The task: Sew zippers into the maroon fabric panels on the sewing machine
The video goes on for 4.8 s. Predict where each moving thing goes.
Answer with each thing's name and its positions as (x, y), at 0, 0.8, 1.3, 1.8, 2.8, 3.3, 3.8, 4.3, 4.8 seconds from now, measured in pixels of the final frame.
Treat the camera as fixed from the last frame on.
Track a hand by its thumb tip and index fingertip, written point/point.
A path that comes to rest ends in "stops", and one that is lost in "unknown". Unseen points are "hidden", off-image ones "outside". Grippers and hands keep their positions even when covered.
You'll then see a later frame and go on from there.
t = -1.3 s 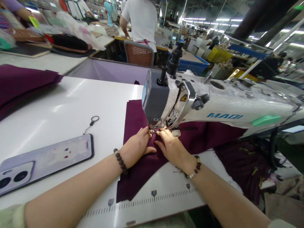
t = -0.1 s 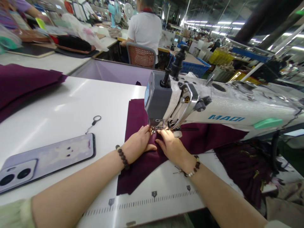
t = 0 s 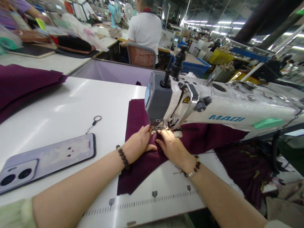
maroon fabric panel with zipper: (159, 151) (172, 166) (163, 178) (160, 177) (168, 219) (172, 167) (168, 170) (161, 211) (162, 197)
left hand: (156, 148)/(151, 135) (149, 141)/(150, 137) (154, 152)/(156, 140) (153, 152)/(156, 141) outside outside outside/(161, 223) (148, 189)/(151, 173) (153, 212)/(157, 168)
right hand: (158, 139)/(156, 133) (174, 174)/(169, 170) (163, 151)/(157, 139) (163, 150)/(157, 139) outside/(167, 210) outside/(183, 203) unknown

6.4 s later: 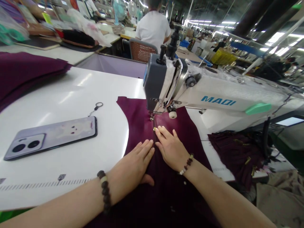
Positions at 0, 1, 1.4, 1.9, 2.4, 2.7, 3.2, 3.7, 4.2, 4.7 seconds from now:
maroon fabric panel with zipper: (158, 163) (156, 154) (156, 154) (155, 148) (156, 140) (155, 136) (154, 129) (153, 126) (153, 126) (156, 130)
left hand: (152, 184)/(154, 150) (152, 160)/(153, 136) (149, 172)/(154, 150) (150, 161)/(154, 141) (152, 152)/(155, 139) (151, 148)/(154, 135) (150, 140)/(153, 128) (150, 134)/(153, 124) (150, 133)/(153, 123) (139, 116)/(143, 115)
right hand: (158, 142)/(155, 130) (156, 134)/(157, 119) (159, 147)/(155, 134) (160, 138)/(155, 128) (157, 132)/(155, 122) (156, 129)/(155, 118) (156, 123)/(153, 117) (156, 120)/(154, 122) (158, 119)/(155, 122) (154, 151)/(156, 134)

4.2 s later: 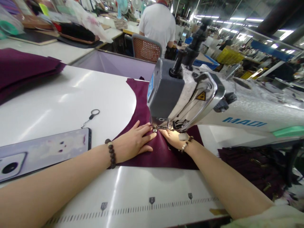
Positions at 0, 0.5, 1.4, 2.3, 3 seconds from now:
maroon fabric panel with zipper: (157, 138) (160, 144) (162, 167) (163, 168) (163, 164)
left hand: (153, 148)/(156, 136) (140, 126)/(145, 124) (159, 158)/(153, 135) (159, 157)/(153, 132) (160, 153)/(152, 132)
right hand: (162, 130)/(158, 131) (157, 172)/(161, 150) (161, 146)/(157, 132) (159, 147)/(157, 134) (159, 144)/(156, 131)

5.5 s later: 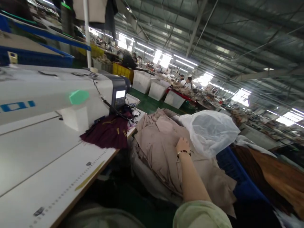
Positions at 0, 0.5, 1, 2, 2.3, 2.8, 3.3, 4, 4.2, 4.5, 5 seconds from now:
beige pocket lining piece: (170, 130) (170, 128) (50, 164) outside outside outside outside outside outside outside outside
right hand: (177, 142)/(179, 139) (180, 137)/(181, 133) (76, 199)/(95, 162) outside outside outside outside outside outside outside outside

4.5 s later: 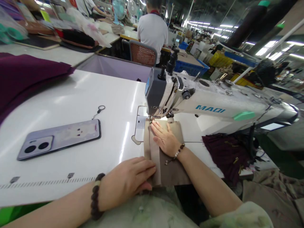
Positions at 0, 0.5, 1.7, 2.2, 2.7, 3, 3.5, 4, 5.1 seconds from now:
beige pocket lining piece: (166, 155) (165, 156) hidden (164, 147) (169, 146) (168, 148) (169, 157) (172, 167) (172, 157)
maroon zipper with gold pull: hidden hidden hidden (237, 141) (151, 145) (151, 148) (154, 154) (154, 169) (156, 158)
left hand: (155, 187)/(158, 171) (152, 205)/(158, 190) unknown
right hand: (153, 136)/(151, 125) (151, 140)/(149, 126) (230, 149)/(220, 143) (240, 138)/(231, 134) (155, 165)/(149, 163) (156, 152)/(148, 150) (153, 143)/(151, 131) (155, 152)/(151, 139) (155, 144)/(151, 132)

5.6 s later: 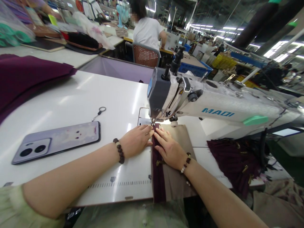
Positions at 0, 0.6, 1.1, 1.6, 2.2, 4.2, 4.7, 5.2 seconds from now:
beige pocket lining piece: (174, 161) (175, 162) (173, 162) (173, 162) (174, 163) (174, 135) hidden hidden
maroon zipper with gold pull: (158, 162) (156, 162) (157, 161) (156, 162) (157, 162) (155, 146) hidden hidden
plain maroon fabric panel: (28, 73) (28, 73) (28, 73) (28, 73) (28, 73) (28, 73) outside hidden
left hand: (153, 142)/(154, 132) (151, 175)/(156, 166) (160, 200)/(162, 197) (159, 202)/(161, 200) (160, 205)/(160, 203) outside outside outside

